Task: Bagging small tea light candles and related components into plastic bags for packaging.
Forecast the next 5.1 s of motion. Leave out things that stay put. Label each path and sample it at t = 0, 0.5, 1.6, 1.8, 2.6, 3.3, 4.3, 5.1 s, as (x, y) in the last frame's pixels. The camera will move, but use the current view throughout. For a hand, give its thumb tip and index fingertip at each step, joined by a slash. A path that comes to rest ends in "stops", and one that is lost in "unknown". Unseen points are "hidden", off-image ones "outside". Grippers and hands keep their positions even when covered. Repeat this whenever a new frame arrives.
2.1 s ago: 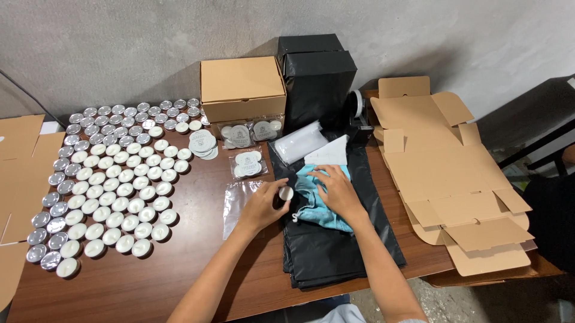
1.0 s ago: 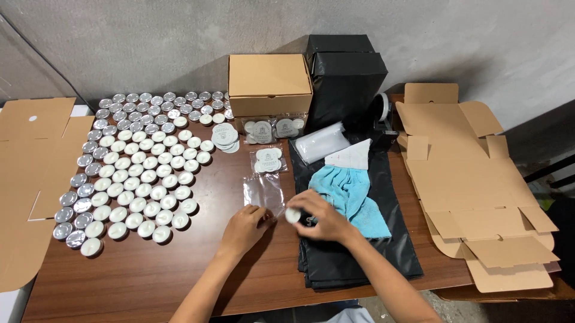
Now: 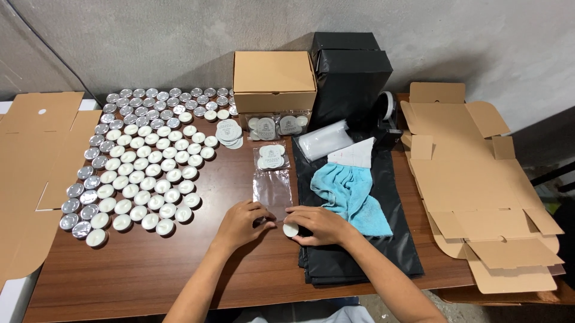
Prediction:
white tea light candle: (290, 229) (292, 230) (285, 218) (282, 212) (282, 210) (280, 195) (281, 192) (285, 189)
clear plastic bag: (272, 193) (273, 194) (273, 193) (273, 191) (274, 191) (272, 193) (276, 201) (278, 204)
left hand: (274, 224)/(271, 218) (271, 224)/(268, 216) (269, 212)/(266, 210) (269, 213)/(267, 211) (272, 216)/(271, 215) (272, 216)/(271, 215) (274, 233)/(273, 228) (277, 234)/(274, 231)
right hand: (293, 237)/(285, 222) (296, 240)/(287, 225) (286, 225)/(284, 212) (286, 219)/(287, 213) (283, 217)/(282, 211) (276, 227)/(279, 206) (280, 212)/(280, 203) (282, 207)/(282, 193)

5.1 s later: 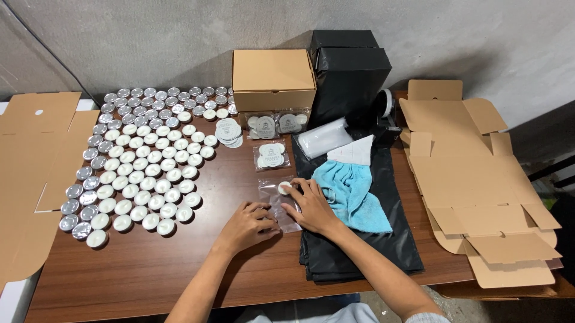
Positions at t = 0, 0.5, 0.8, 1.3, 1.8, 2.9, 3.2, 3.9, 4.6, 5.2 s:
white tea light candle: (191, 199) (191, 199) (191, 199) (188, 200) (211, 202) (328, 175) (329, 172) (334, 171) (333, 175) (331, 175)
clear plastic bag: (279, 203) (270, 200) stops
left hand: (277, 233)/(275, 230) (268, 229)/(264, 225) (258, 216)/(257, 209) (203, 209)/(197, 200) (215, 211)/(212, 197) (326, 216)/(320, 194) (329, 222)/(322, 194) (326, 218)/(320, 192) stops
right hand: (282, 206)/(282, 191) (282, 210)/(281, 187) (283, 209)/(280, 185) (292, 199)/(295, 178) (353, 174)/(355, 169) (323, 182)/(326, 171) (323, 179)/(327, 170) (329, 177)/(331, 166) (326, 180)/(326, 169) (325, 179)/(325, 175)

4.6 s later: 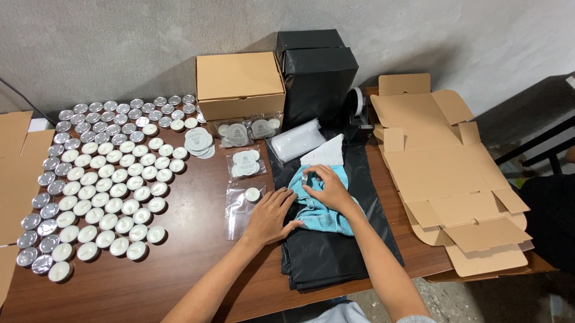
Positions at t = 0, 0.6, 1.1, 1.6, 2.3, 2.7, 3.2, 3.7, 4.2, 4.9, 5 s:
left hand: (303, 222)/(296, 195) (304, 223)/(298, 196) (304, 224)/(298, 196) (304, 223)/(298, 196) (304, 223)/(298, 196) (304, 222)/(298, 197) (303, 222)/(298, 197) (303, 221)/(298, 198) (303, 221)/(298, 199) (288, 213)/(269, 224) (292, 214)/(270, 222)
right hand: (303, 185)/(302, 175) (302, 185)/(301, 181) (301, 187)/(300, 180) (301, 191)/(303, 178) (304, 190)/(304, 179) (305, 186)/(304, 173) (301, 188)/(305, 177) (299, 190)/(305, 178) (301, 182)/(306, 172) (312, 183)/(310, 165) (311, 182)/(311, 161)

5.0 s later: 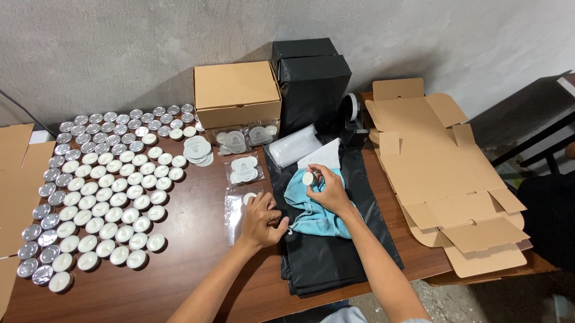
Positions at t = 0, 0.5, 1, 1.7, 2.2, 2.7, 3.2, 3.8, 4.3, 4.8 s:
white tea light candle: (308, 178) (303, 190) (307, 179) (305, 179) (307, 185) (306, 186) (308, 182) stops
left hand: (290, 218)/(268, 226) (299, 225)/(299, 200) stops
right hand: (308, 187)/(308, 166) (300, 195)/(299, 182) (302, 186)/(304, 171) (301, 187)/(301, 171) (303, 190)/(301, 180) (302, 193)/(303, 181) (308, 190)/(310, 176) (300, 190)/(305, 179) stops

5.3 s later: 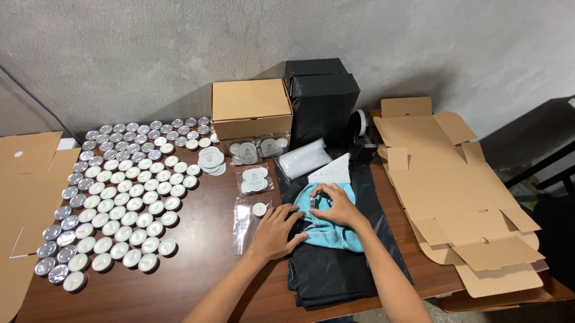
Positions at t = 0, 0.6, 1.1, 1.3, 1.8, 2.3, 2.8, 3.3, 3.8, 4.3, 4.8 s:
right hand: (311, 210)/(312, 197) (312, 202)/(312, 190) (309, 203)/(315, 193) (311, 202)/(316, 192) (310, 200)/(317, 191) (310, 208)/(311, 194) (310, 203)/(311, 192) (310, 207)/(310, 193) (304, 209)/(306, 197) (311, 198)/(311, 188) (309, 205)/(308, 198)

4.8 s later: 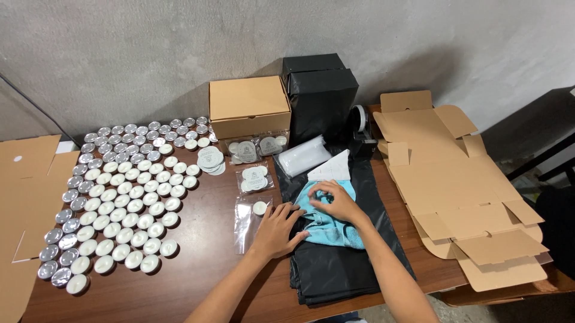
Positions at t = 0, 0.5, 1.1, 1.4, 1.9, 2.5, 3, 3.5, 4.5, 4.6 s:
right hand: (309, 202)/(308, 196) (311, 199)/(308, 192) (312, 199)/(312, 188) (311, 206)/(310, 191) (309, 204)/(307, 195) (311, 201)/(312, 189) (310, 195)/(314, 185) (308, 198)/(309, 187) stops

